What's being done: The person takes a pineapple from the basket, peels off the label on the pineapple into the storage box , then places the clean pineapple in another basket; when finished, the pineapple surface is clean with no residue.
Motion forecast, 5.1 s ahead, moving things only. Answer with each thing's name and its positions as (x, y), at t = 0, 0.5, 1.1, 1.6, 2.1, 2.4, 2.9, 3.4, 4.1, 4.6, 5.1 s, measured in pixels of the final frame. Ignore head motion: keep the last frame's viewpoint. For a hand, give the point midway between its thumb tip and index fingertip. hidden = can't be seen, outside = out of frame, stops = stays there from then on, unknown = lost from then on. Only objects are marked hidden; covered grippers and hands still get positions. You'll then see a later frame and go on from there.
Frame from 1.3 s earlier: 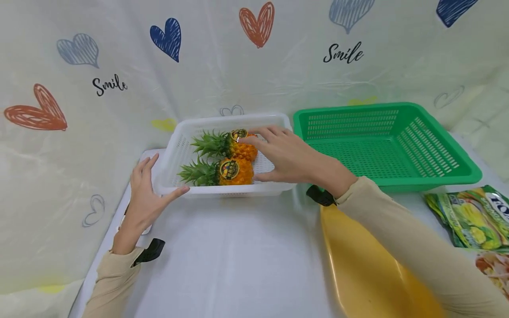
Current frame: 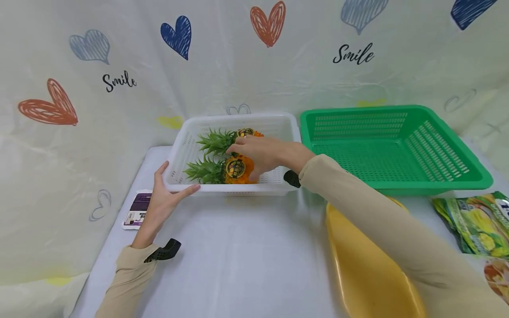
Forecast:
pineapple with green crown: (226, 170) (223, 171) (223, 171) (224, 171) (223, 171) (227, 167) (229, 147) (243, 210) (270, 239) (267, 234) (268, 230)
round black and gold label: (235, 168) (234, 168) (234, 168) (235, 169) (235, 169) (237, 165) (245, 146) (262, 209) (285, 236) (283, 232) (283, 228)
right hand: (244, 168) (241, 172) (240, 173) (239, 172) (239, 173) (241, 169) (248, 152) (264, 210) (288, 239) (285, 234) (286, 231)

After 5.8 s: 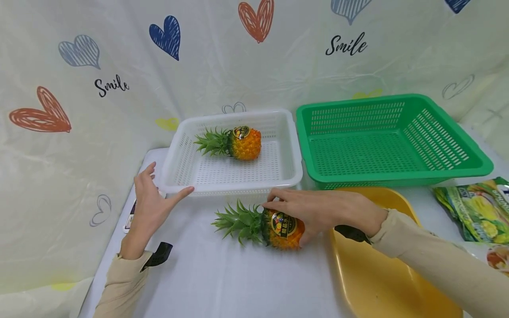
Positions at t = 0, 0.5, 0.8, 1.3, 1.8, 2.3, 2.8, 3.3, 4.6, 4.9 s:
pineapple with green crown: (266, 226) (269, 227) (271, 226) (272, 226) (274, 221) stops
round black and gold label: (283, 223) (284, 223) (285, 222) (282, 223) (286, 215) (283, 207) (283, 209) (282, 211) (324, 213) (346, 216)
left hand: (178, 176) (254, 222) (262, 223) (260, 227) (263, 225) (262, 221) (259, 219) stops
right hand: (285, 227) (287, 226) (288, 226) (289, 222) (304, 210) (291, 212) (285, 216) (283, 217) (334, 217) (355, 222)

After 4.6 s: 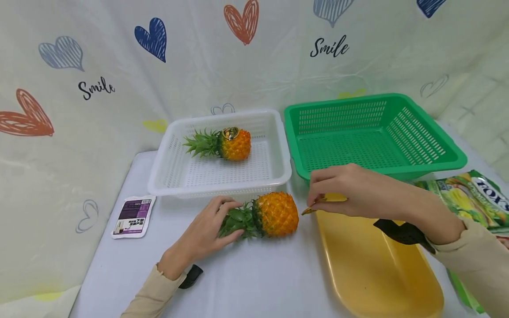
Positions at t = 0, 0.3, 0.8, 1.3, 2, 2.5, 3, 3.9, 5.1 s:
round black and gold label: (311, 209) (333, 212) (341, 233) (341, 242) stops
right hand: (321, 213) (342, 217) (346, 233) (345, 238) (344, 236) (336, 220) (290, 210) (279, 220) (279, 225)

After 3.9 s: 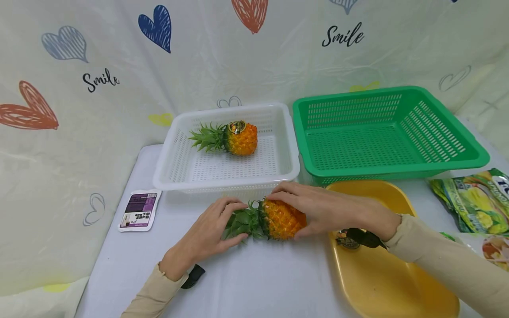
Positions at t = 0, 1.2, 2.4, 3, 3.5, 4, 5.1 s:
pineapple with green crown: (268, 220) (269, 223) (379, 122) (399, 130) (389, 144) (388, 148) (389, 151)
left hand: (254, 222) (254, 223) (306, 201) (336, 177) (331, 159) stops
right hand: (286, 219) (287, 224) (404, 127) (427, 134) (411, 145) (414, 148) (409, 143)

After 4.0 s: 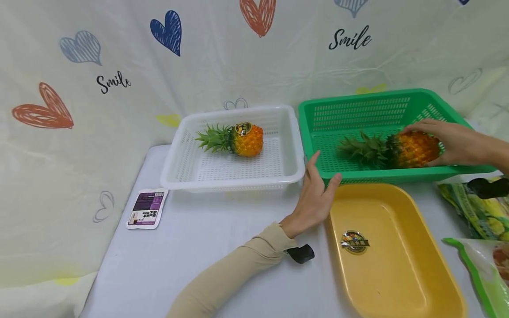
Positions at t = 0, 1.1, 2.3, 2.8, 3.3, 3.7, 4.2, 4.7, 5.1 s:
left hand: (337, 160) (337, 161) (229, 190) (184, 173) stops
right hand: (422, 152) (418, 146) (299, 132) (258, 121) (253, 131) (253, 137) (250, 139) stops

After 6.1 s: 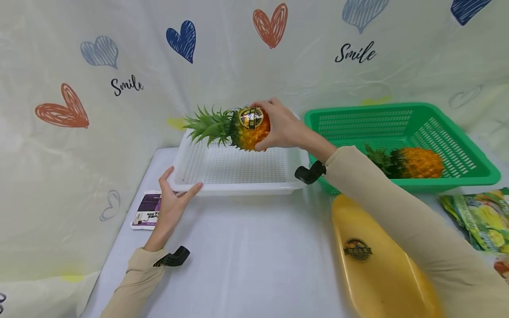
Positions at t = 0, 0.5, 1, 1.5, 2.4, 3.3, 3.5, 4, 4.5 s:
pineapple with green crown: (235, 128) (250, 166) (278, 216) (287, 231) (284, 227) (282, 222) stops
left hand: (191, 175) (190, 177) (192, 176) (193, 176) (192, 176) (190, 176) (190, 175) (272, 220) (279, 223)
right hand: (258, 128) (278, 163) (305, 213) (310, 229) (305, 227) stops

